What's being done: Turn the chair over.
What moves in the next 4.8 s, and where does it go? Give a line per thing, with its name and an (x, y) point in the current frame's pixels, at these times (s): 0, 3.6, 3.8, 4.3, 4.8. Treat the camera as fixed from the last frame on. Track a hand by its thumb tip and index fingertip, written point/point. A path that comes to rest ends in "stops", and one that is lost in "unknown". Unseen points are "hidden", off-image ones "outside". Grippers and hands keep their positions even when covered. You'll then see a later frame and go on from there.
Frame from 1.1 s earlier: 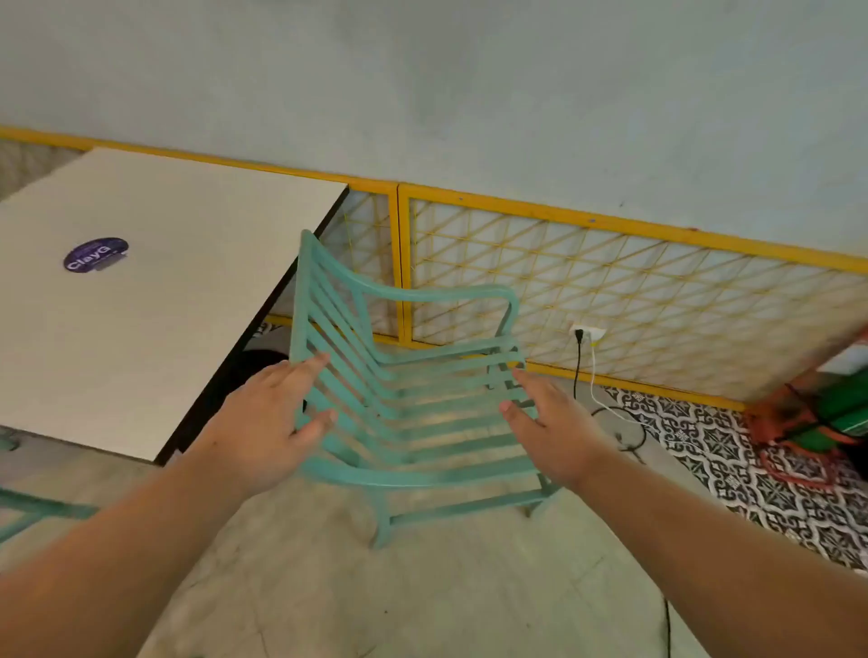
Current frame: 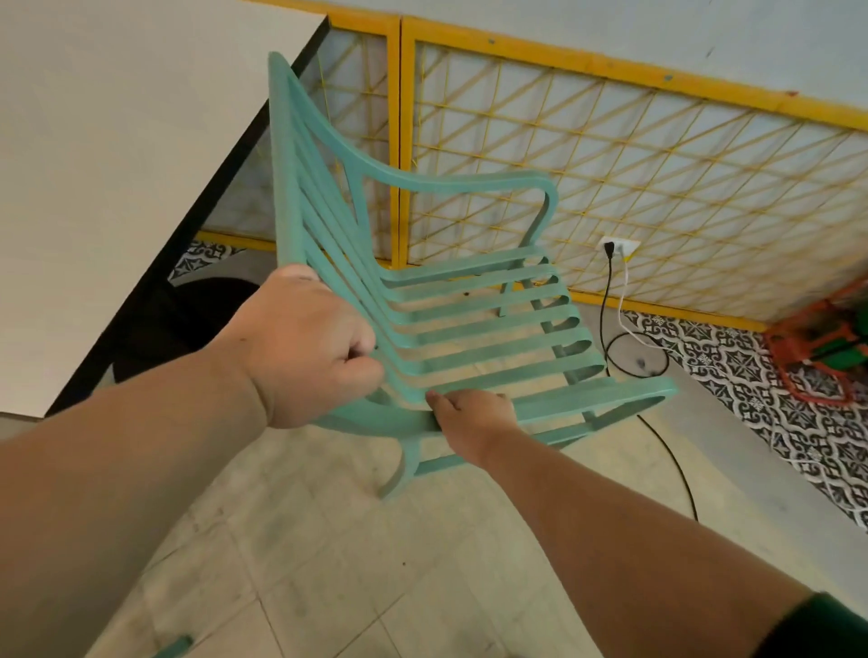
mint green slatted armchair: (427, 332) (497, 358) (503, 360) (492, 351) (490, 334)
left hand: (357, 354)/(318, 345) (444, 313)/(376, 330) (451, 371)/(382, 337) (421, 380)/(349, 320) (434, 378)/(350, 322)
right hand: (437, 389)/(450, 434) (598, 401)/(586, 409) (599, 406)/(587, 417) (590, 414)/(584, 418) (466, 365)/(503, 430)

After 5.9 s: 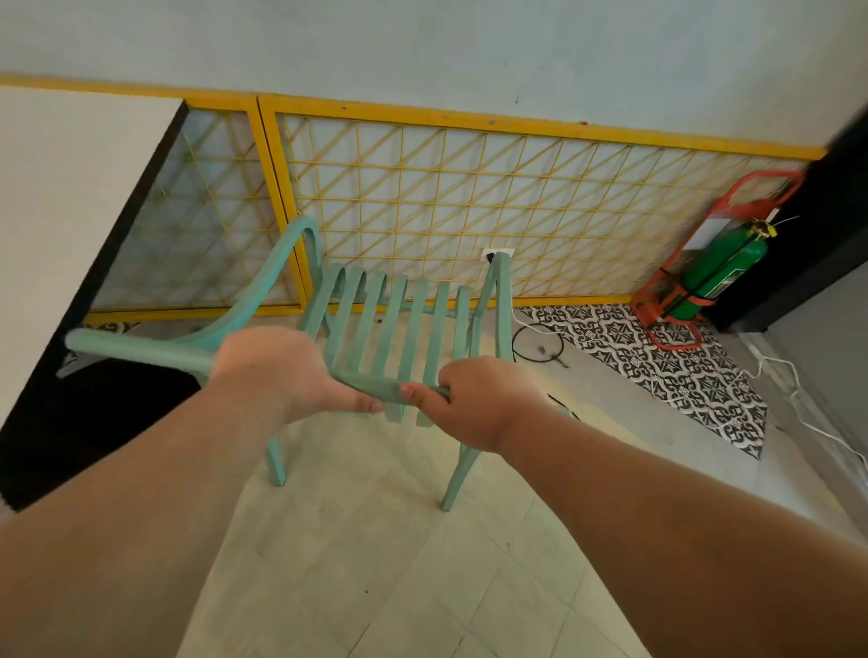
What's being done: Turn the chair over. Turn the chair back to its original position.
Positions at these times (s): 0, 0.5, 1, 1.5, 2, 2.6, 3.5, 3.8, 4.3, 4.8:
mint green slatted armchair: (380, 353) (385, 340) (365, 339) (330, 339) (331, 336) (346, 345) (350, 329) (343, 330) (349, 342) (396, 381)
left hand: (393, 408)/(307, 398) (430, 405)/(337, 394) (263, 389)/(195, 399) (262, 388)/(191, 395) (272, 384)/(200, 398) (336, 398)/(246, 428) (311, 419)/(304, 423) (300, 426)/(304, 420) (290, 425)/(314, 423) (401, 461)/(411, 462)
right hand: (402, 387)/(459, 412) (436, 373)/(494, 392) (439, 371)/(491, 389) (354, 352)/(397, 382) (364, 349)/(413, 386) (405, 341)/(456, 377) (312, 447)/(376, 405) (354, 389)/(375, 392) (346, 394)/(390, 391) (440, 424)/(479, 399)

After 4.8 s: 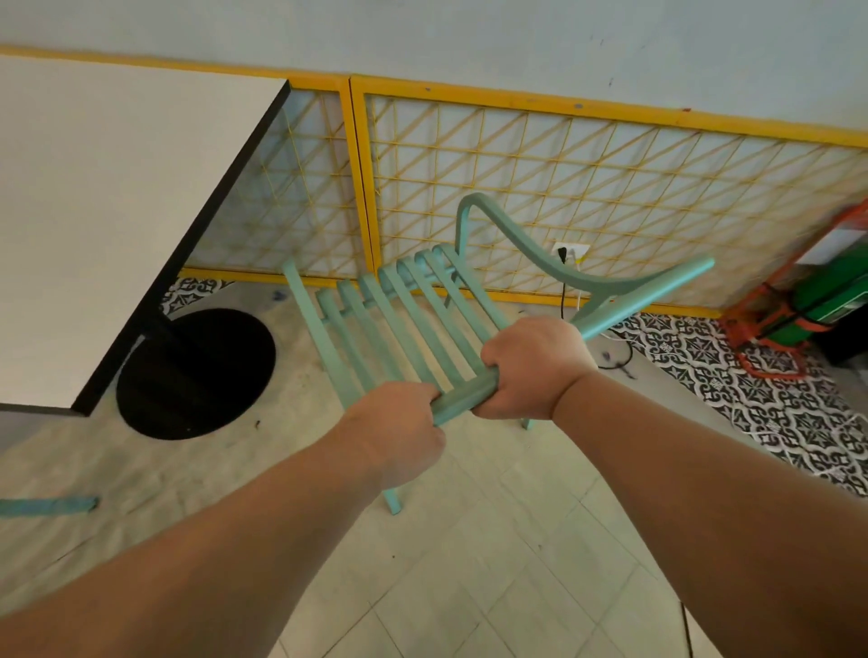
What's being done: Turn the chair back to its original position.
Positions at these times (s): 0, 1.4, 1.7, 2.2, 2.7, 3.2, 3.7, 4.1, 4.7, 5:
mint green slatted armchair: (434, 346) (475, 349) (482, 346) (481, 350) (471, 350) (483, 360) (489, 361) (493, 359) (495, 365) (487, 365)
left hand: (428, 421)/(438, 424) (505, 428)/(520, 413) (546, 418)/(556, 408) (480, 387)/(465, 378) (415, 377)/(391, 394) (424, 389)/(413, 406) (461, 409)/(447, 440) (458, 405)/(452, 429) (472, 402)/(446, 427) (399, 373)/(369, 396)
right hand: (472, 394)/(515, 377) (601, 315)/(669, 303) (622, 302)/(682, 283) (627, 290)/(675, 282) (633, 295)/(638, 303) (653, 284)/(653, 295) (661, 280)/(662, 285) (659, 267)/(669, 253) (603, 436)/(623, 442) (603, 434)/(624, 437)

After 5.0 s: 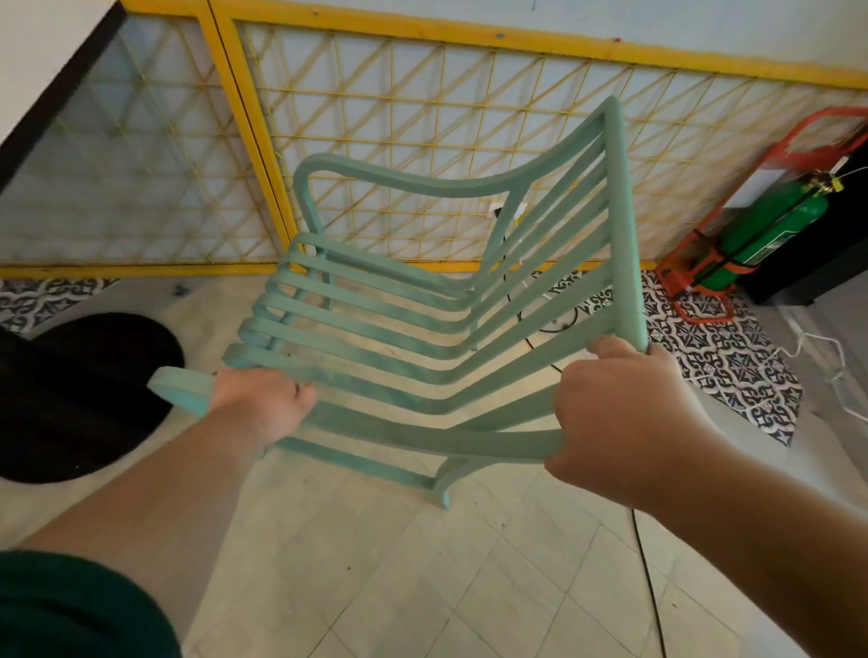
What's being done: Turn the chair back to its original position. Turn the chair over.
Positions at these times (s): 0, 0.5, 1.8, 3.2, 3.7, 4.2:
mint green slatted armchair: (420, 353) (422, 347) (391, 330) (394, 296) stops
left hand: (312, 376)/(278, 410) (306, 377)/(282, 414) (358, 394)/(328, 423) (60, 419)/(88, 283) outside unknown
right hand: (563, 435)/(588, 435) (557, 427)/(583, 418) (558, 292)/(543, 291) (505, 293)/(540, 219) outside/(357, 487) unknown

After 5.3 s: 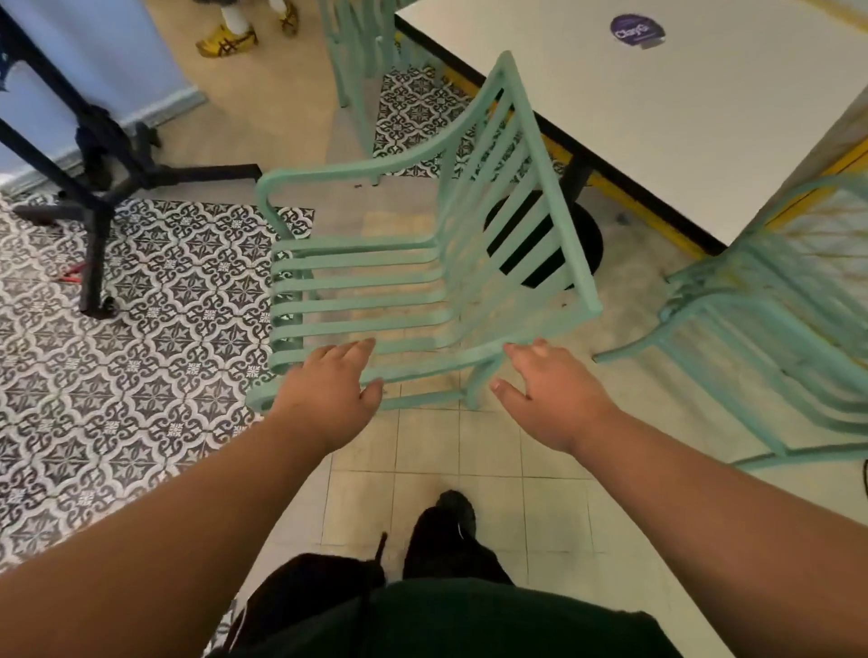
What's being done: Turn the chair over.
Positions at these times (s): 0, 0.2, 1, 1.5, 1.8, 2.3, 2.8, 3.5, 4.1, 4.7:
mint green slatted armchair: (414, 292) (414, 292) (406, 302) (407, 295) (406, 299) (398, 295) (389, 288) (387, 274) (393, 276) (398, 281)
left hand: (379, 375)/(369, 333) (383, 369)/(372, 334) (391, 376)/(380, 375) (381, 378)/(370, 378) (358, 374)/(347, 372) (315, 352)/(308, 348) (293, 328)/(288, 321) (404, 334)/(389, 359) (414, 336)/(400, 360) (404, 346)/(388, 363)
right hand: (495, 377)/(509, 343) (463, 361)/(477, 332) (444, 368)/(477, 359) (437, 371)/(467, 366) (414, 376)/(443, 373) (372, 367)/(396, 370) (359, 356)/(369, 353) (397, 302)/(410, 293) (469, 238)/(490, 242) (470, 247)/(494, 255)

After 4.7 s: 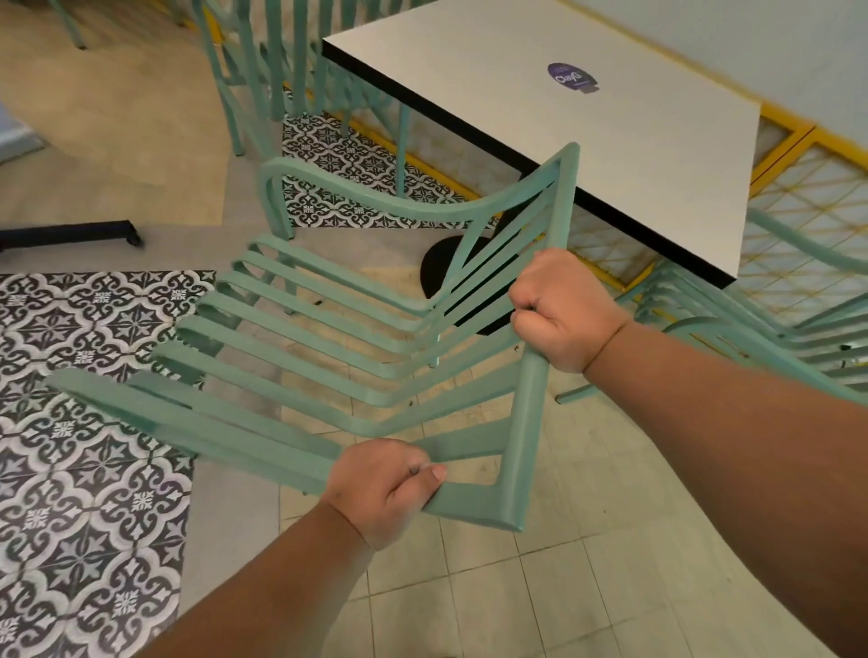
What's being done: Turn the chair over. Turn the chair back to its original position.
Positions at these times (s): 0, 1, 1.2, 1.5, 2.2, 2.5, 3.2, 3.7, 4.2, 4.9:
mint green slatted armchair: (380, 360) (377, 387) (379, 382) (385, 374) (425, 359) (425, 367) (404, 377) (384, 376) (395, 365) (421, 352)
left hand: (435, 464)/(403, 489) (323, 472)/(296, 495) (339, 494)/(305, 509) (436, 467)/(396, 369) (449, 445)/(456, 453) (456, 443)/(446, 458) (377, 458)/(356, 462) (298, 443)/(282, 443) (305, 440)/(237, 419) (434, 427)/(402, 427)
right hand: (513, 310)/(546, 317) (474, 386)/(505, 421) (477, 388)/(506, 423) (448, 440)/(465, 395) (567, 375)/(578, 341) (562, 382)/(580, 348) (496, 420)/(572, 405) (442, 432)/(533, 433) (431, 432)/(509, 442) (578, 436)/(633, 444)

